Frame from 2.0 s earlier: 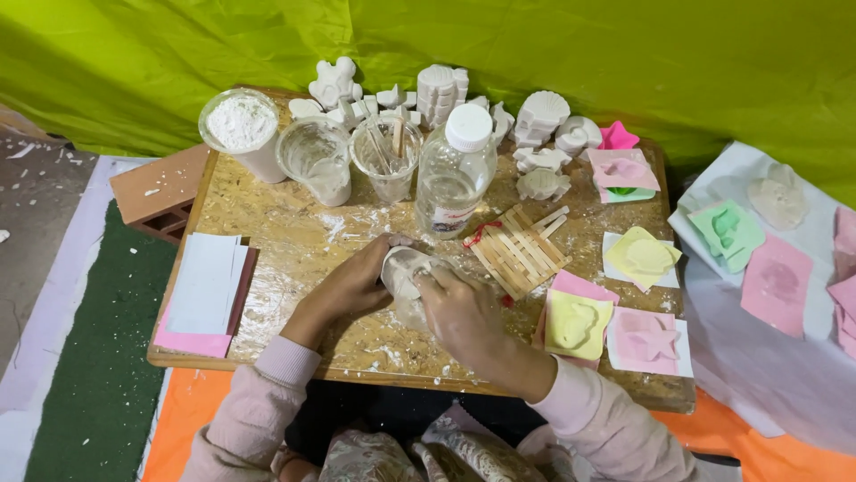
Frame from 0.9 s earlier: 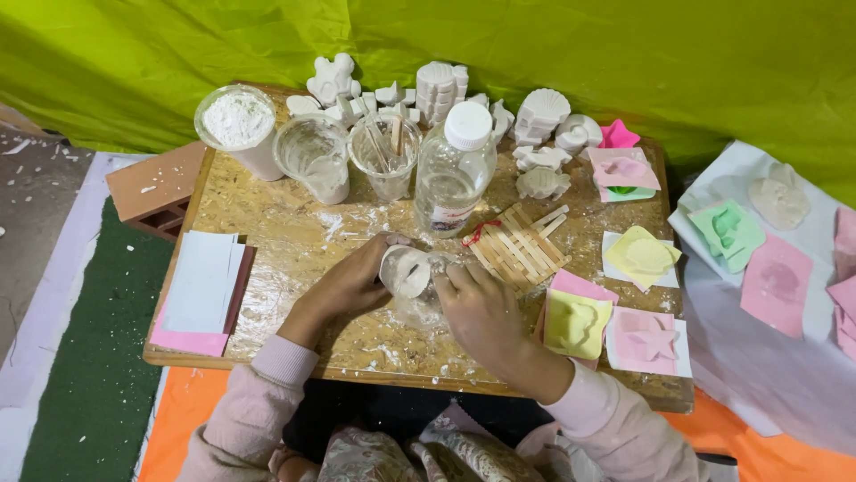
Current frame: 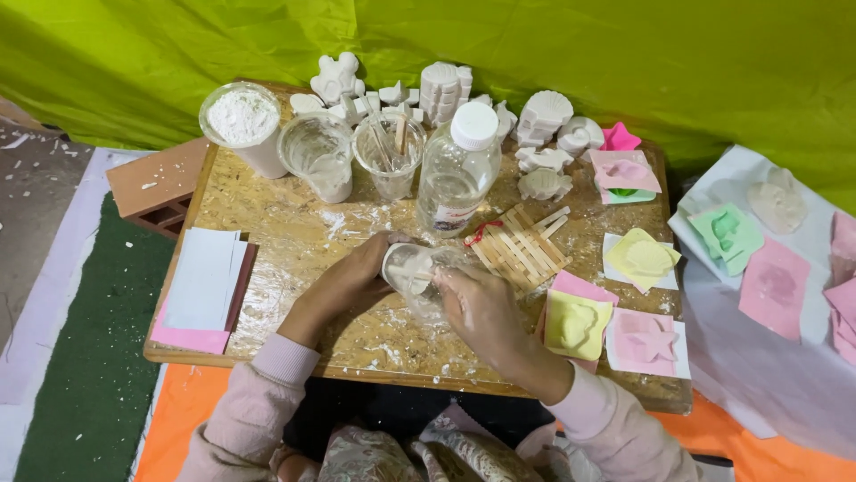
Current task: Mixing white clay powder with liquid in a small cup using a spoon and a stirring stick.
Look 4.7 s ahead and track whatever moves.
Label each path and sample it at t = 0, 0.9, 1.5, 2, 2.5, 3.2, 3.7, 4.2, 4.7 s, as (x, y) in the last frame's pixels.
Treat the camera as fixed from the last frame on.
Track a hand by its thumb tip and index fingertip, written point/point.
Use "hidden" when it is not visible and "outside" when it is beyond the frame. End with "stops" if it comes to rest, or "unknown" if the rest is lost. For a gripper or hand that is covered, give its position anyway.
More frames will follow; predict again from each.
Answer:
right hand: (448, 280)/(435, 286) (445, 275)/(443, 283) (429, 281)/(429, 290) (427, 291)/(424, 295) (443, 285)/(445, 289) (447, 280)/(444, 278) (446, 284)/(444, 281) (445, 285)/(440, 285) (433, 290)/(427, 290)

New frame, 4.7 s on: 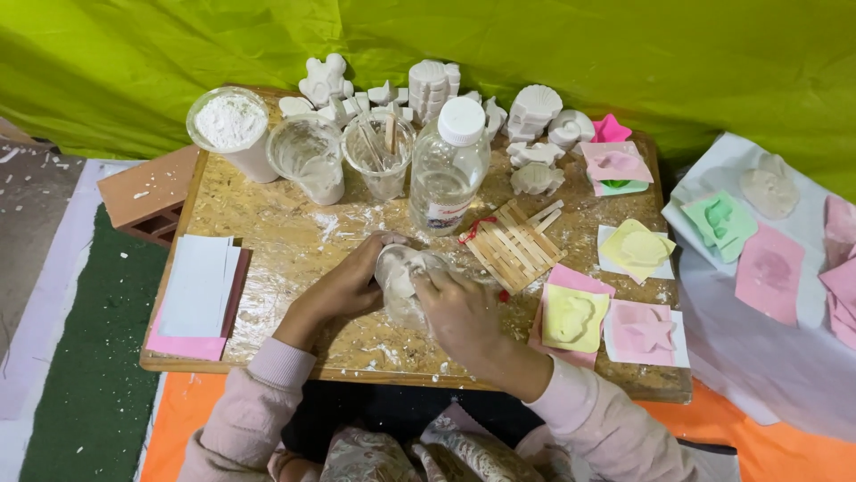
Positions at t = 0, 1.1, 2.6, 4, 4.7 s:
right hand: (430, 286)/(424, 286) (450, 279)/(442, 278) (425, 282)/(417, 279) (436, 292)/(428, 290) (440, 272)/(442, 281)

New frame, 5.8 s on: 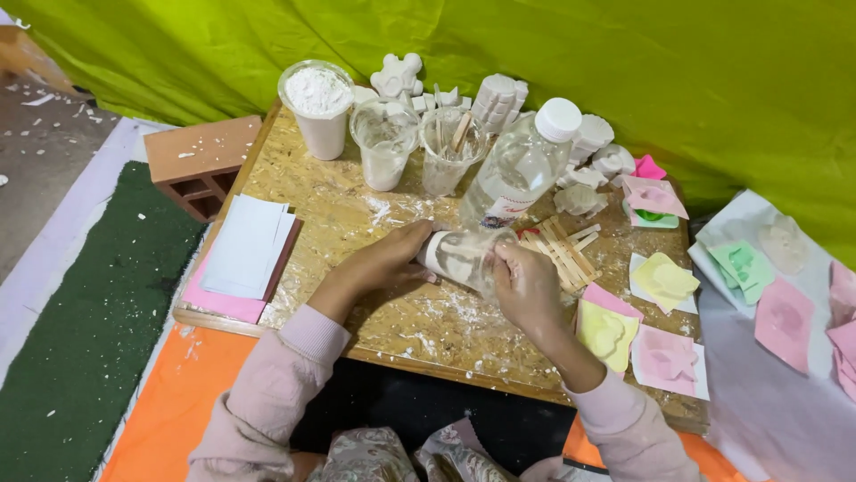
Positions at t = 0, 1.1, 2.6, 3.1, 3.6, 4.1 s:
clear plastic cup with white paste: (465, 260) (449, 278) (458, 270) stops
paste-coated mixing spoon: (475, 256) (468, 283) (472, 254) (469, 257) (454, 277) (464, 278)
right hand: (493, 256)/(499, 273) (487, 286)/(490, 298) (484, 263)/(480, 266) (485, 267)/(480, 266) (474, 283)/(463, 276) (480, 277)/(472, 277)

